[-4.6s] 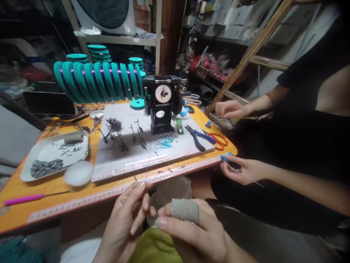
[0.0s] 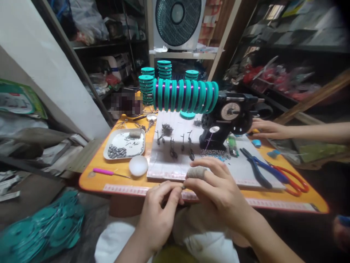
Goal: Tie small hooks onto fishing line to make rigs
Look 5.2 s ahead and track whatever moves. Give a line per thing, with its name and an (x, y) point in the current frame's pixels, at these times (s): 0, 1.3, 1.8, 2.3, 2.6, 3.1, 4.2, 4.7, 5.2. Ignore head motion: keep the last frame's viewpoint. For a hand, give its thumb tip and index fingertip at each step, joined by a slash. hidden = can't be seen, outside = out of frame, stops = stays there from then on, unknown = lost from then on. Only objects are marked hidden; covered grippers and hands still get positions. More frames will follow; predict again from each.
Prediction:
thin fishing line with small metal fitting: (183, 187) (191, 189) (188, 190) (189, 189) (192, 191) (188, 186) (185, 183) (193, 197) (196, 200)
left hand: (179, 186)/(186, 193) (193, 190)/(193, 195) (186, 192)/(191, 195) (188, 192)/(188, 202) (195, 192)/(190, 203) (190, 188)/(188, 198) (182, 195)/(187, 196) (193, 197)/(195, 207) (190, 204)/(195, 208)
right hand: (195, 183)/(185, 186) (200, 189)/(192, 188) (200, 185)/(190, 189) (202, 181)/(192, 175) (214, 185)/(203, 179) (208, 187)/(197, 181) (187, 171)/(181, 172) (199, 199)/(195, 195) (211, 210)/(201, 207)

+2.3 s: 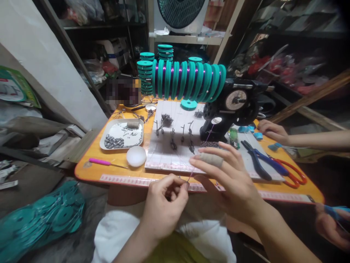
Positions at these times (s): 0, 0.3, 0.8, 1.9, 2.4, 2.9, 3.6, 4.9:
thin fishing line with small metal fitting: (189, 180) (192, 182) (188, 177) (184, 174) (193, 188) (196, 191) (207, 191) (210, 199)
left hand: (188, 183)/(187, 193) (195, 183)/(189, 193) (190, 179)/(188, 189) (181, 186)/(186, 187) (192, 188)/(195, 198) (190, 195)/(194, 198) (199, 201)/(206, 205) (199, 206)/(210, 211)
right hand: (202, 172)/(193, 166) (215, 177)/(204, 170) (209, 178)/(198, 172) (187, 162)/(181, 163) (199, 190)/(194, 186) (210, 201)/(201, 198) (204, 171)/(197, 170) (216, 212)/(211, 200)

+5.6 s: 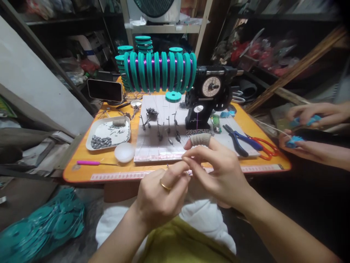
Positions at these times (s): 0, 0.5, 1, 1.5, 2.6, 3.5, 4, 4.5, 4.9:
thin fishing line with small metal fitting: (189, 169) (186, 178) (192, 181) (189, 179) (188, 183) (188, 182) (190, 183) (185, 185) (188, 186)
left hand: (183, 180)/(189, 180) (188, 178)/(180, 190) (186, 181)/(189, 188) (187, 182)/(184, 193) (188, 182)/(182, 195) (188, 183)/(183, 194) (183, 187)/(191, 190) (187, 182)/(183, 194) (183, 187)/(192, 191)
right hand: (189, 157)/(184, 161) (195, 185)/(190, 190) (194, 186)/(193, 187) (195, 178)/(188, 174) (194, 189)/(192, 184) (197, 188)/(189, 183) (193, 177)/(190, 182) (193, 192)/(189, 192) (194, 177)/(190, 184)

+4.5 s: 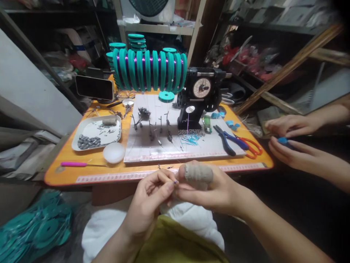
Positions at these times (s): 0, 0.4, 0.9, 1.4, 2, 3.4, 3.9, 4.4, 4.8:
thin fishing line with small metal fitting: (176, 185) (179, 186) (181, 184) (180, 186) (181, 185) (172, 177) (172, 180) (168, 174) (168, 176)
left hand: (177, 182)/(173, 195) (174, 188)/(182, 191) (179, 185)/(178, 195) (177, 187)/(182, 192) (181, 184)/(177, 197) (165, 182)/(174, 186) (168, 181)/(169, 192) (151, 171)/(152, 169) (163, 163)/(165, 165)
right hand: (183, 192)/(179, 192) (184, 177)/(180, 184) (188, 187)/(181, 185) (185, 181)/(182, 187) (185, 195)/(184, 193) (181, 181)/(171, 176) (176, 182)/(172, 180) (177, 174)/(173, 174) (176, 176)/(174, 178)

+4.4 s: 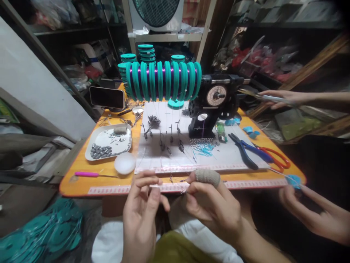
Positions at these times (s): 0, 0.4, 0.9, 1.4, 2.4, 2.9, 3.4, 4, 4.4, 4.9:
thin fishing line with small metal fitting: (182, 192) (182, 195) (183, 189) (181, 189) (178, 194) (181, 195) (182, 196) (180, 196) (182, 194) (171, 202)
left hand: (163, 189)/(164, 186) (177, 181)/(177, 181) (180, 191)/(185, 192) (180, 190)/(183, 189) (167, 214)/(178, 204) (171, 203)/(182, 198) (175, 198)/(178, 201) (180, 187)/(183, 189) (178, 180)/(177, 174) (155, 191)/(155, 184)
right hand: (191, 192)/(187, 193) (191, 195)/(189, 197) (187, 191)/(186, 189) (187, 191)/(185, 191) (185, 192)/(179, 189) (188, 201)/(180, 196) unknown

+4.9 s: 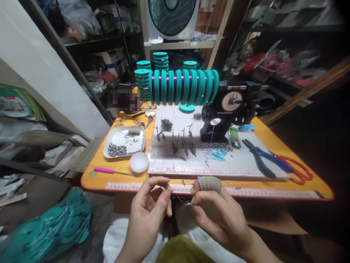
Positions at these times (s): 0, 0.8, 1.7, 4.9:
thin fishing line with small metal fitting: (186, 202) (163, 208) (177, 206) (156, 222)
pink-handled needle tool: (106, 170) (106, 170) (145, 238) (162, 262)
blue-handled pliers: (264, 157) (264, 157) (264, 157) (217, 226)
left hand: (170, 190)/(170, 183) (157, 199)/(164, 199) (162, 217)/(166, 214) (159, 226)/(154, 217)
right hand: (197, 204)/(194, 206) (174, 212)/(168, 218) (183, 203)/(181, 205) (222, 247)/(208, 215)

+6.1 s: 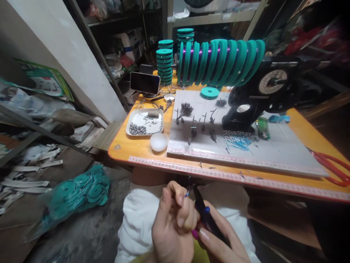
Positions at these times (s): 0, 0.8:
thin fishing line with small metal fitting: (186, 194) (179, 196)
pink-handled needle tool: (195, 233) (187, 233)
blue-handled pliers: (209, 216) (199, 215)
left hand: (166, 186)/(179, 208) (161, 185)/(171, 210)
right hand: (205, 231)/(192, 221) (191, 224)/(185, 219)

